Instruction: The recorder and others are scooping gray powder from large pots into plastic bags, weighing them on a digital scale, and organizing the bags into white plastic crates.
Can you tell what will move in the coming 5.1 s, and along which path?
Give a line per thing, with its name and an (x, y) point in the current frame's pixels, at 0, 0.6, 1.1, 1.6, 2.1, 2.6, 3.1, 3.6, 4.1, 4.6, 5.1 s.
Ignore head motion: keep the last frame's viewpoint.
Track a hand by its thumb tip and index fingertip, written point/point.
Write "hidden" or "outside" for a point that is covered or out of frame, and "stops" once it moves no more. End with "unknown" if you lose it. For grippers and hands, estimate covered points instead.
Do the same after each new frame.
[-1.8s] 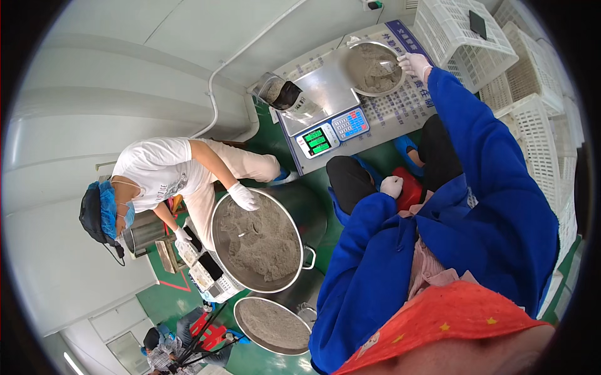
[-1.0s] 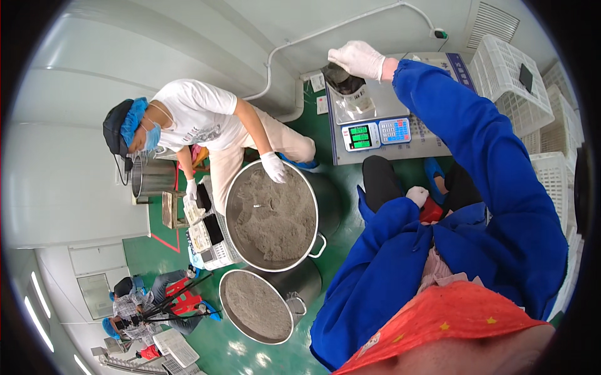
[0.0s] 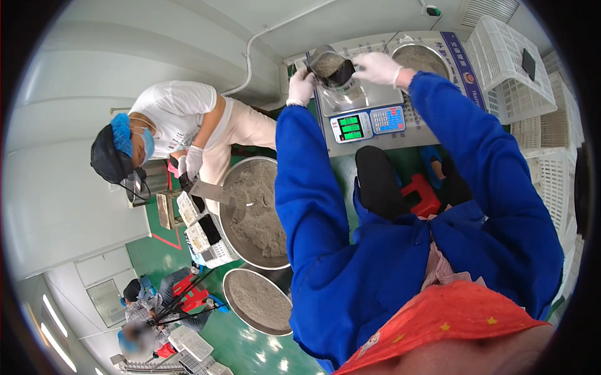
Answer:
black and white powder pouch: (334, 73) (425, 96) (438, 121) (438, 120) (434, 130) (427, 135) (436, 129) (435, 123) (434, 125) (418, 128) (434, 126)
left hand: (310, 73)/(314, 69) (406, 103)/(404, 107) (422, 122)/(419, 123) (425, 124)/(422, 125) (424, 126)/(418, 127) (426, 129)/(419, 132) (421, 126)/(414, 128) (424, 126)/(416, 125) (411, 125)/(409, 122) (413, 125)/(409, 124) (413, 126)/(411, 127)
right hand: (356, 72)/(353, 61) (445, 98)/(449, 93) (445, 136)/(436, 125) (470, 98)/(468, 87) (437, 112)/(440, 109) (430, 135)/(436, 129) (456, 134)/(457, 113) (447, 120)/(449, 117) (461, 124)/(454, 110) (420, 130)/(421, 121) (454, 121)/(450, 117)

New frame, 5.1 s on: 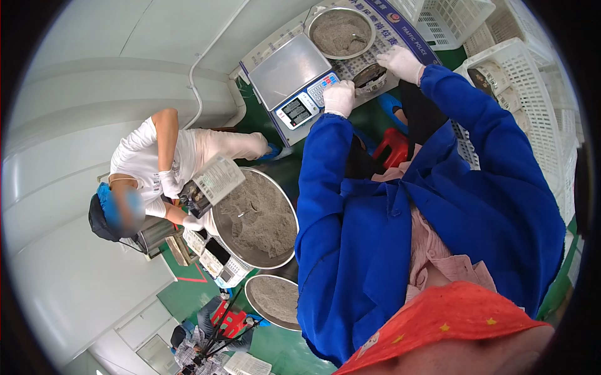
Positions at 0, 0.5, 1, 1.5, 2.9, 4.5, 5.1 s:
black and white powder pouch: (369, 79) (380, 90) (401, 92) (523, 63) (503, 148) (508, 152) (508, 152)
left hand: (349, 87)/(349, 89) (365, 85)/(364, 80) (334, 100)/(334, 97) (379, 129)/(378, 129) (379, 137)/(381, 141) stops
right hand: (388, 65)/(383, 63) (382, 83)/(387, 80) (412, 75)/(421, 70) unknown

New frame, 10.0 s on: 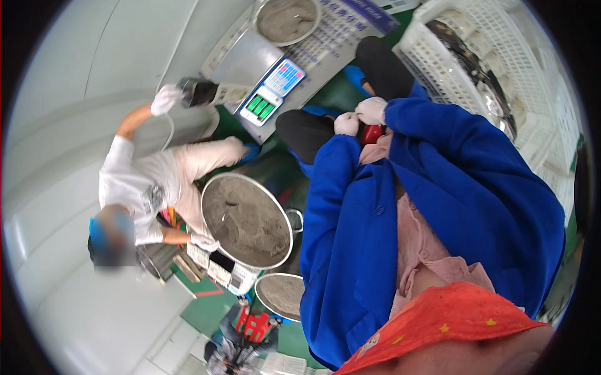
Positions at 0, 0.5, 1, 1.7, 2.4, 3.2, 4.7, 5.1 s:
small metal scoop: (302, 21) (302, 21) (302, 21) (278, 12) (168, 90) (188, 77) (297, 18) (297, 18)
black and white powder pouch: (210, 93) (210, 93) (210, 93) (210, 93) (210, 93) (210, 93) (199, 87) (255, 57)
left hand: (355, 112)/(354, 115) (356, 108)/(356, 112) (360, 107)/(362, 111) (362, 107)/(364, 111) (363, 99)/(366, 102) (362, 100)/(364, 102) (206, 76)/(206, 87) (252, 64)/(246, 63)
right hand: (359, 116)/(362, 116) (354, 102)/(352, 100) (315, 20)/(311, 7) (291, 9)/(285, 7) (155, 74)/(159, 69) (179, 49)/(181, 57) (318, 25)/(311, 18) (340, 51)/(337, 47)

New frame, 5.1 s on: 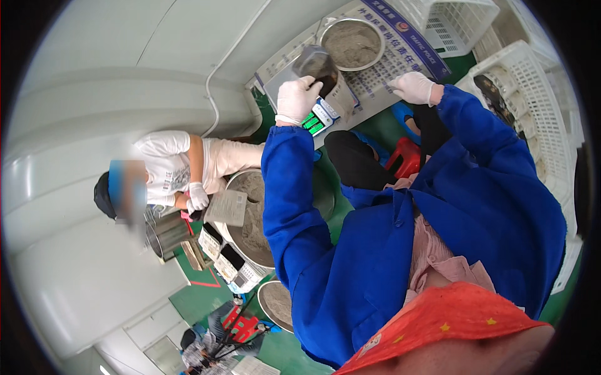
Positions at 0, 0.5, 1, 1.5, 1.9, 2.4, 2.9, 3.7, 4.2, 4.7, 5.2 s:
black and white powder pouch: (324, 78) (379, 92) (380, 88) (379, 96) (381, 93) (379, 97) (382, 97) (380, 103) (367, 111) (368, 113) (381, 105)
left hand: (321, 84)/(315, 82) (369, 98)/(368, 96) (369, 101)/(369, 102) (365, 103)/(364, 102) (366, 102)/(364, 103) (365, 102)/(363, 102) (374, 104)/(368, 86) (364, 110)/(363, 101) (363, 110)/(361, 107) (360, 110)/(360, 103) (359, 112)/(358, 109)
right hand: (397, 91)/(394, 86) (394, 153)/(380, 153) (403, 44)/(401, 36) (368, 86)/(366, 79) (386, 77)/(387, 70) (401, 101)/(400, 98) (401, 98)/(397, 89) (395, 97)/(379, 77) (375, 105)/(374, 103) (371, 105)/(370, 102) (399, 91)/(395, 87)

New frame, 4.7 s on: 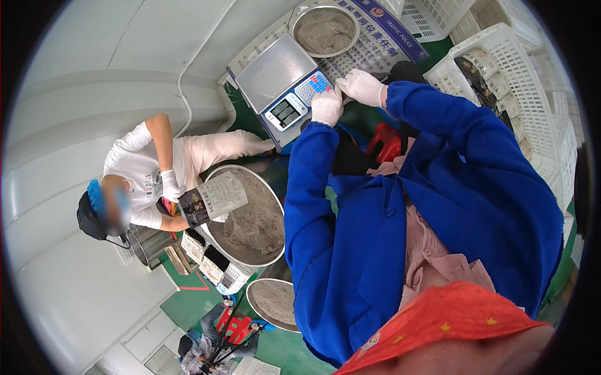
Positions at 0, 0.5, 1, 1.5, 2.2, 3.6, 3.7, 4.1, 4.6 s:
black and white powder pouch: (346, 97) (358, 88) (363, 86) (373, 90) (361, 80) (354, 79) (354, 81) (363, 87) (378, 103)
left hand: (337, 95)/(336, 88) (335, 98)/(334, 94) (337, 98)/(336, 94) (363, 86)/(363, 87) (375, 117)/(354, 93) (343, 99)/(338, 102) (344, 99)/(339, 102) (355, 97)/(349, 101) (369, 104)/(362, 110)
right hand: (348, 89)/(347, 86) (377, 74)/(372, 70) (391, 70)/(389, 67) (389, 85)/(392, 81) (374, 90)/(383, 106) (364, 55)/(365, 55) (361, 60)/(362, 59) (371, 72)/(372, 71) (392, 61)/(394, 62)

